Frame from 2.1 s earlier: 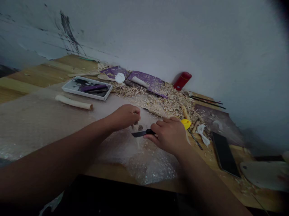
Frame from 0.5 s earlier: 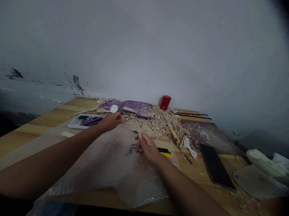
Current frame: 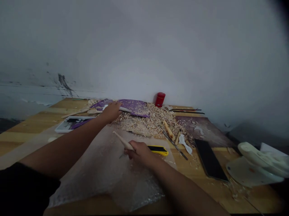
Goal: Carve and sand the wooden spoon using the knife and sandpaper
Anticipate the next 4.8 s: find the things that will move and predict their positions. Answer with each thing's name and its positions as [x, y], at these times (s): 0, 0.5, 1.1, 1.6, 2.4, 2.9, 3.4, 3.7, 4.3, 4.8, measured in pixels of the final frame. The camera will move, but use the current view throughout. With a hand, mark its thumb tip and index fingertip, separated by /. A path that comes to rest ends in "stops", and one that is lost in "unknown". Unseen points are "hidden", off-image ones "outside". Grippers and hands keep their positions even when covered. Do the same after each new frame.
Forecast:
carved wooden spoon: [126, 143] [128, 141] [133, 139] [132, 137] [133, 135] [148, 128] [138, 128] [135, 132] [136, 132] [128, 141]
large purple sandpaper sheet: [133, 107] [132, 106] [129, 97] [124, 121] [123, 131] [129, 127] [124, 117] [125, 120] stops
small folded purple sandpaper: [80, 125] [80, 125] [80, 125] [80, 125] [80, 125] [80, 125] [80, 125] [88, 124] [105, 123] [111, 128]
left hand: [122, 112]/[122, 106] [120, 105]/[120, 102] [114, 83]/[113, 84] [112, 130]/[115, 131] [113, 156]/[114, 155] [108, 130]/[112, 134] [114, 115]/[117, 115] [92, 107]/[93, 106] [103, 113]/[102, 113] [108, 119]/[114, 121]
right hand: [126, 152]/[128, 153] [127, 151]/[129, 149] [131, 144]/[132, 148] [131, 145]/[131, 147] [133, 141]/[132, 141] [145, 134]/[146, 129] [138, 135]/[136, 130] [135, 139]/[133, 134] [135, 139]/[133, 138] [128, 147]/[129, 149]

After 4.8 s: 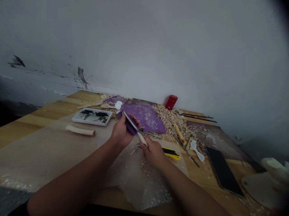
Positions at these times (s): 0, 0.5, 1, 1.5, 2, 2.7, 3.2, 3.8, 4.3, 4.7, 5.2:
carved wooden spoon: [141, 138] [139, 146] [138, 149] [138, 151] [136, 142] [137, 144] [139, 147] [159, 128] [162, 135] stops
small folded purple sandpaper: [128, 123] [128, 128] [125, 128] [118, 124] [118, 122] [121, 124] [126, 128] [138, 126] [140, 131] stops
left hand: [125, 114]/[132, 117] [133, 118]/[132, 127] [129, 117]/[130, 129] [122, 112]/[122, 123] [122, 113]/[122, 123] [126, 115]/[126, 125] [131, 117]/[130, 126] [141, 131]/[135, 129] [144, 140]/[142, 130] [144, 137]/[144, 131] [145, 138]/[143, 131]
right hand: [141, 144]/[142, 146] [131, 151]/[133, 152] [131, 155]/[135, 157] [132, 159]/[132, 164] [132, 148]/[135, 153] [133, 150]/[137, 156] [134, 150]/[138, 153] [159, 135]/[161, 133] [164, 136]/[164, 138] [167, 137]/[166, 137] [166, 139]/[166, 137]

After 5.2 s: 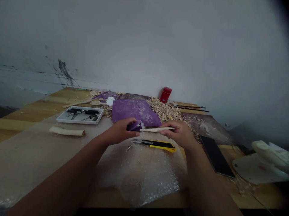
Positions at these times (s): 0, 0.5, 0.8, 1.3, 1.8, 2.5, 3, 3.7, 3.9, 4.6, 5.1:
carved wooden spoon: [159, 130] [149, 133] [151, 133] [156, 136] [150, 139] [160, 134] [147, 135] [162, 128] [155, 129] [164, 127] [154, 127]
small folded purple sandpaper: [135, 126] [142, 135] [144, 136] [146, 138] [146, 140] [144, 139] [143, 138] [143, 136] [142, 135] [142, 134] [136, 127]
left hand: [139, 133]/[137, 127] [147, 144]/[143, 136] [147, 139]/[145, 136] [150, 141]/[147, 148] [152, 143]/[151, 146] [151, 145]/[149, 146] [150, 145]/[149, 144] [148, 139]/[145, 139] [147, 139]/[143, 138] [146, 137]/[142, 137] [141, 129]/[138, 132]
right hand: [161, 132]/[161, 131] [151, 126]/[153, 130] [155, 125]/[157, 132] [160, 127]/[162, 136] [159, 128]/[163, 138] [165, 124]/[163, 134] [154, 127]/[154, 134] [169, 121]/[163, 125] [160, 123]/[157, 127] [170, 122]/[166, 125] [166, 124]/[163, 124]

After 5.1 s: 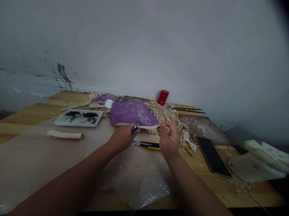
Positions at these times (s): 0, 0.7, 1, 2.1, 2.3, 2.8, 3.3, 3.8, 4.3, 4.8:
carved wooden spoon: [152, 128] [146, 133] [143, 135] [147, 136] [158, 133] [147, 135] [145, 135] [159, 130] [149, 132] [145, 135]
small folded purple sandpaper: [135, 129] [140, 137] [139, 137] [142, 138] stops
left hand: [140, 131]/[136, 134] [145, 140]/[143, 140] stops
right hand: [164, 125]/[161, 125] [153, 127]/[151, 130] [153, 128]/[151, 130] [157, 127]/[155, 132] [163, 127]/[159, 130] [155, 128]/[152, 133] [152, 129]/[151, 133] [162, 124]/[159, 128] [156, 125]/[155, 130] [156, 126]/[154, 130]

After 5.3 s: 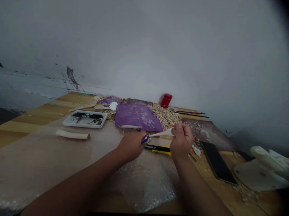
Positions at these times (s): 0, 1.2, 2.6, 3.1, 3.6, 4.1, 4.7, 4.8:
carved wooden spoon: [166, 133] [160, 134] [148, 136] [161, 131] [153, 132] [149, 136] [153, 135] [153, 134]
right hand: [171, 127]/[167, 130] [165, 128]/[162, 131] [158, 129]/[155, 131] [166, 126]/[162, 127] [161, 128]/[157, 128] [158, 128]/[156, 130] [158, 131]/[155, 132] [158, 131]/[154, 131]

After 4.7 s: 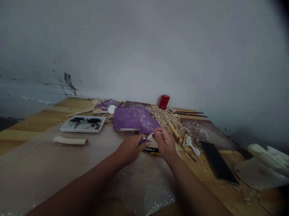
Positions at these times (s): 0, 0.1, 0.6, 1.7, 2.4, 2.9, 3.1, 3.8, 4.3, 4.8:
carved wooden spoon: [150, 137] [151, 137] [152, 138] [152, 141] [150, 145] [152, 139] [148, 141] [151, 140] [159, 135] [148, 142]
left hand: [149, 143]/[146, 146] [148, 142]/[145, 147] [149, 145]/[146, 147] [151, 145]/[144, 145] [148, 151]/[145, 156] [144, 144]/[141, 146] [144, 145]/[142, 148] [146, 147]/[143, 150] [142, 143]/[140, 145] [145, 146]/[142, 148]
right hand: [156, 133]/[153, 134] [156, 133]/[152, 134] [156, 133]/[153, 135] [161, 135]/[157, 136] [156, 141]/[151, 141] [162, 133]/[159, 133] [157, 135]/[154, 137] [160, 134]/[157, 135] [172, 130]/[168, 131] [155, 136]/[152, 137]

